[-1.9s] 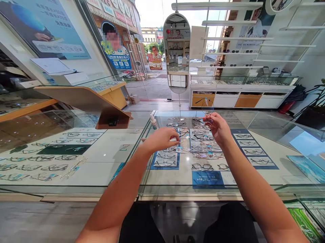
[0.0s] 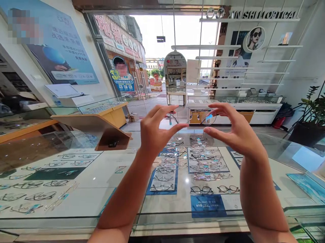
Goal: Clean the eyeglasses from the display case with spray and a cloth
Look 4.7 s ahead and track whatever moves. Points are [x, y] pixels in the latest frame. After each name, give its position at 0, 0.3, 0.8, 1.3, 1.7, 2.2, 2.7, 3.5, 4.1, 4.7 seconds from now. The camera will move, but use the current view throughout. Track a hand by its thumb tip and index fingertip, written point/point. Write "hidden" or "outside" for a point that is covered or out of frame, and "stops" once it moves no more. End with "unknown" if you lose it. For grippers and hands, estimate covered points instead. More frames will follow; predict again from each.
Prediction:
left hand: [189, 125]/[181, 108] [186, 124]/[176, 107] [185, 125]/[176, 107] [184, 123]/[178, 108] [185, 123]/[179, 110] [186, 124]/[180, 111] [190, 126]/[184, 112] [190, 126]/[185, 113] [180, 120]/[177, 106] [179, 117]/[172, 107]
right hand: [204, 129]/[207, 107] [202, 126]/[207, 108] [203, 124]/[207, 108] [202, 124]/[206, 110] [203, 123]/[205, 110] [202, 123]/[203, 111] [204, 124]/[205, 112] [205, 124]/[205, 113] [202, 122]/[201, 111] [202, 120]/[201, 108]

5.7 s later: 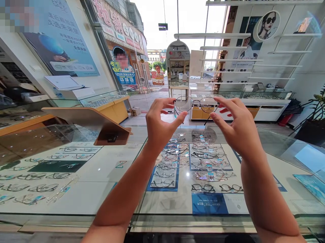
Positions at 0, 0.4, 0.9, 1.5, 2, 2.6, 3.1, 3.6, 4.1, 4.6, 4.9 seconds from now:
right hand: [213, 114]/[212, 99] [212, 115]/[211, 100] [211, 116]/[211, 102] [212, 117]/[213, 102] [218, 108]/[217, 104] [219, 106]/[217, 109] [217, 107]/[217, 107] [218, 108]/[218, 107] [219, 109]/[216, 104] [212, 111]/[211, 108] [211, 113]/[211, 109]

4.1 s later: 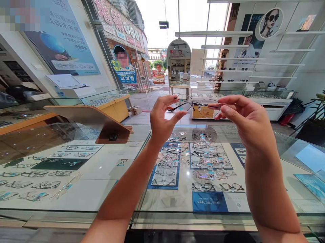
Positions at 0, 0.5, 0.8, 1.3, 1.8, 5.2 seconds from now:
dark thin-rimmed round eyeglasses: [195, 105] [192, 107] [192, 107] [196, 117] [193, 140] [177, 176]
left hand: [187, 113]/[177, 98] [188, 112]/[176, 97] [188, 113]/[176, 97] [199, 123]/[194, 104] [195, 143]/[187, 128] [179, 166]/[177, 165]
right hand: [220, 107]/[217, 103] [213, 109]/[212, 107] [212, 111]/[212, 108] [207, 119]/[205, 119] [199, 140]/[198, 144] [207, 128]/[212, 140]

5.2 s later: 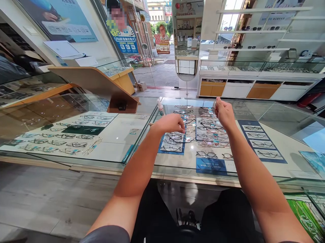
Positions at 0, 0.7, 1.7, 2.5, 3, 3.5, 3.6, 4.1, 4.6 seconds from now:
light metal eyeglasses with white tag: [185, 126] [198, 109] [198, 109] [199, 107] [199, 109] [197, 109] [195, 109] [193, 108] [196, 111]
left hand: [185, 134]/[183, 133] [194, 111]/[191, 114] [198, 110]/[194, 110] [195, 107]/[191, 110] [200, 111]/[197, 114] [191, 102]/[188, 105] [188, 100]/[185, 103] [190, 103]/[188, 107] [193, 107]/[193, 108]
right hand: [217, 95]/[220, 110] [204, 107]/[210, 114] [199, 109]/[201, 112] [206, 104]/[208, 106] [201, 106]/[203, 109] [205, 108]/[204, 110] [205, 108]/[203, 110] [197, 111]/[198, 109] [193, 114]/[191, 109]

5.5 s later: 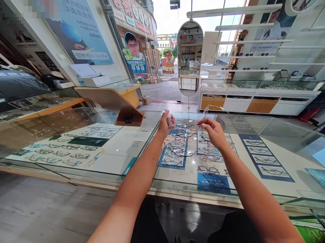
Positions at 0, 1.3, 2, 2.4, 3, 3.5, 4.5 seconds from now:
light metal eyeglasses with white tag: [208, 117] [199, 127] [203, 119] [205, 118] stops
small white spray bottle: [169, 121] [186, 126] [183, 124] [151, 118] [149, 120] [148, 115] [151, 121]
left hand: [168, 109]/[171, 118] [187, 115]/[190, 130] [183, 114]/[186, 124] [155, 121]/[153, 119] [155, 125]/[152, 121] [153, 109]/[155, 107] [155, 138]/[152, 139]
right hand: [202, 125]/[199, 126] [199, 124]/[194, 129] [203, 119]/[199, 122] [204, 119]/[199, 122] [203, 120]/[198, 123] [204, 120]/[199, 123] [206, 118]/[200, 121]

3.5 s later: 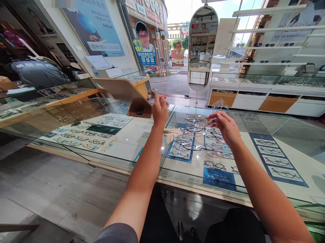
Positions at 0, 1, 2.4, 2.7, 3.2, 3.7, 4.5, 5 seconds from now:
light metal eyeglasses with white tag: [217, 112] [219, 114] [227, 109] [216, 116] [209, 119] [208, 119] [207, 119] [207, 122]
small white spray bottle: [159, 107] [162, 113] stops
beige cleaning cloth: [172, 134] [171, 134] [211, 119] [209, 117] [206, 119] [204, 119] [205, 119] [206, 124]
left hand: [164, 101]/[166, 100] [164, 130]/[161, 131] [200, 103]/[196, 109] [198, 107]/[194, 112] [200, 107]/[199, 115] [206, 113]/[199, 106] [209, 120]/[206, 118] [205, 111]/[204, 119]
right hand: [216, 115]/[211, 117] [218, 113]/[212, 116] [222, 110]/[216, 116] [213, 115]/[207, 122] [208, 119]/[204, 126] [208, 121]/[205, 128] [208, 122]/[205, 129] [205, 124]/[204, 132]

